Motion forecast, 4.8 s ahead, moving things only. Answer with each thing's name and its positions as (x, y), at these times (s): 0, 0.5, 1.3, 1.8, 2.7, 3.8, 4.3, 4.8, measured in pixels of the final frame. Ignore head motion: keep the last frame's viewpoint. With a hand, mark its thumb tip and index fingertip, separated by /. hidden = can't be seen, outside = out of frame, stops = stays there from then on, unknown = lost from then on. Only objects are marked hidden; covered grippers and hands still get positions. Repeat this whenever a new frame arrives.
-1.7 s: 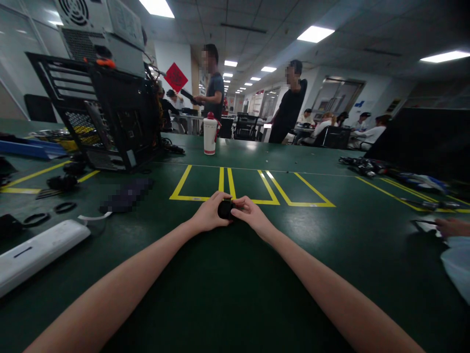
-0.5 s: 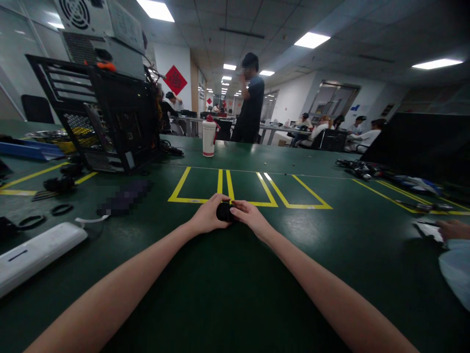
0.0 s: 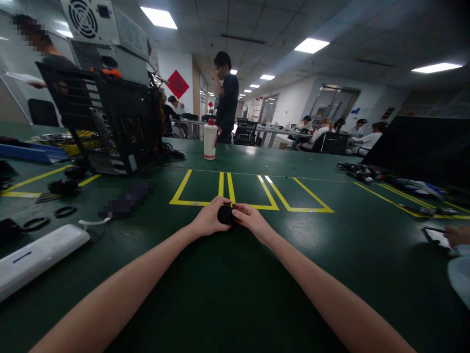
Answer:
small black lens ring: hidden hidden hidden (236, 215) (242, 229) hidden hidden hidden
left hand: (230, 226)/(233, 204) (231, 226)/(232, 204) (231, 226)/(232, 204) (230, 224)/(230, 202) (225, 232)/(225, 210) unknown
right hand: (234, 212)/(232, 207) (234, 211)/(233, 207) (236, 215)/(236, 210) (239, 210)/(237, 206) (238, 238)/(237, 213) (311, 281)/(296, 265) (351, 289)/(337, 276) (293, 274)/(282, 264)

